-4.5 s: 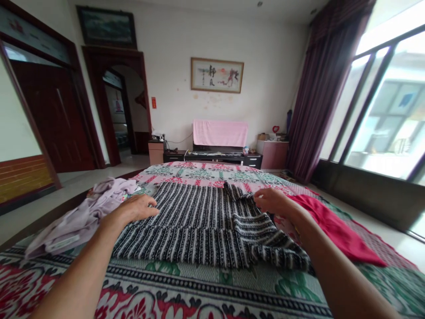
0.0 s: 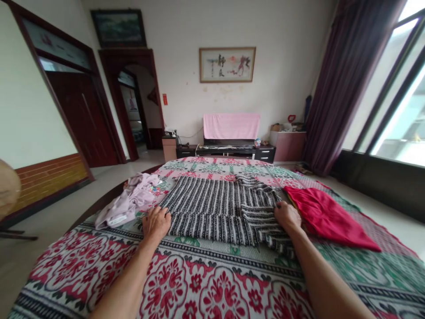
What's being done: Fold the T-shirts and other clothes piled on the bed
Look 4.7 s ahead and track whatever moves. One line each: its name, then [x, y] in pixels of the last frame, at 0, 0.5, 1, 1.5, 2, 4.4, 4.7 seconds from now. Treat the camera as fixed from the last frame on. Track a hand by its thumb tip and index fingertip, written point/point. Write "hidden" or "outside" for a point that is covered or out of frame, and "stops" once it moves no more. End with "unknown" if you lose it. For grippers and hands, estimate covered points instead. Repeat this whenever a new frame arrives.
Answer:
black-and-white striped sweater: [216, 209] [217, 210] [216, 209] [215, 209] [215, 208] [218, 222] [219, 221]
left hand: [168, 213]/[168, 211] [163, 212]/[160, 206] [156, 211]/[152, 216] [156, 211]/[152, 212] [154, 209]/[151, 205] [179, 186]/[176, 183] [178, 184]/[174, 181]
right hand: [277, 207]/[279, 204] [266, 199]/[262, 195] [241, 211]/[241, 207] [244, 239]/[242, 233] [253, 235]/[245, 238] [249, 184]/[252, 183] [256, 183]/[256, 180]

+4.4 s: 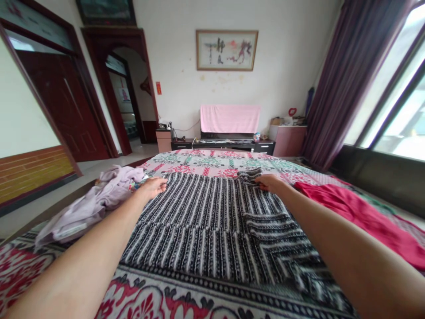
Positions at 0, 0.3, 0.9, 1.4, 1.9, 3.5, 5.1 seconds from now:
left hand: [168, 181]/[164, 178] [167, 179]/[162, 176] [145, 199]/[151, 193] [154, 192]/[151, 187] [151, 201]/[154, 197] [143, 200]/[136, 209] [127, 225]/[121, 226]
right hand: [253, 179]/[257, 178] [262, 177]/[263, 174] [293, 216]/[280, 213] [285, 191]/[277, 188] [278, 195]/[277, 187] [245, 211]/[239, 205] unknown

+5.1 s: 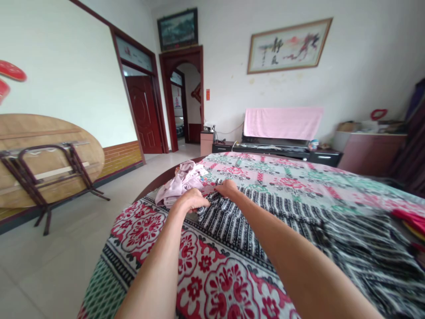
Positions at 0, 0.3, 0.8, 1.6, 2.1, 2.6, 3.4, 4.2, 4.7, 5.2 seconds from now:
black-and-white striped sweater: [289, 232] [313, 237] [340, 249] [341, 253] [327, 247] [301, 239] [319, 243] [307, 242] [308, 245] [286, 235]
left hand: [208, 208]/[204, 208] [235, 204]/[232, 203] [269, 235]/[267, 233] [278, 228]/[263, 236] [248, 234]/[236, 233] [226, 216]/[219, 214] [307, 251]/[303, 241] [285, 242]/[274, 220] [272, 239]/[255, 240] [247, 213]/[244, 210]

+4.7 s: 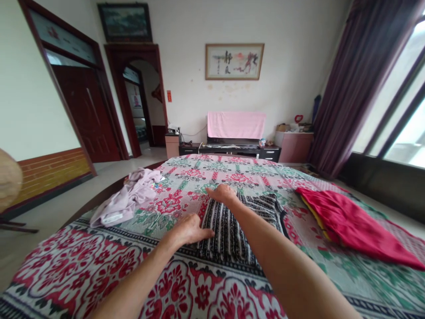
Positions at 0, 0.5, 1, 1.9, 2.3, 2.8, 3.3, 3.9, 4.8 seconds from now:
black-and-white striped sweater: [238, 229] [225, 224] [241, 226] [241, 224] [238, 225] [230, 217] [228, 218] [234, 208] [231, 225]
left hand: [212, 231]/[199, 236] [191, 213]/[189, 211] [240, 230]/[242, 213] [256, 292]/[257, 252] [246, 266]/[254, 264] [197, 226]/[210, 226] [194, 234]/[207, 227] [203, 200]/[203, 198] [200, 210]/[197, 207]

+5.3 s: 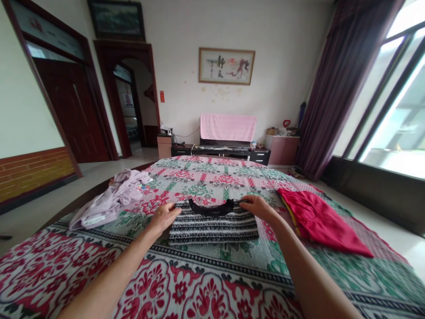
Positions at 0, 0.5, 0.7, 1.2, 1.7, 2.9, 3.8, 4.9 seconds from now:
left hand: [180, 208]/[178, 214] [177, 208]/[177, 201] [177, 208]/[178, 201] [176, 208]/[178, 201] [178, 210]/[179, 199] [175, 208]/[179, 199] [182, 213]/[184, 212] [183, 215]/[181, 221]
right hand: [240, 205]/[239, 205] [238, 203]/[237, 199] [235, 207]/[232, 204] [234, 207]/[232, 205] [233, 208]/[232, 209] [235, 209]/[236, 210] [234, 196]/[233, 196] [234, 198]/[238, 204]

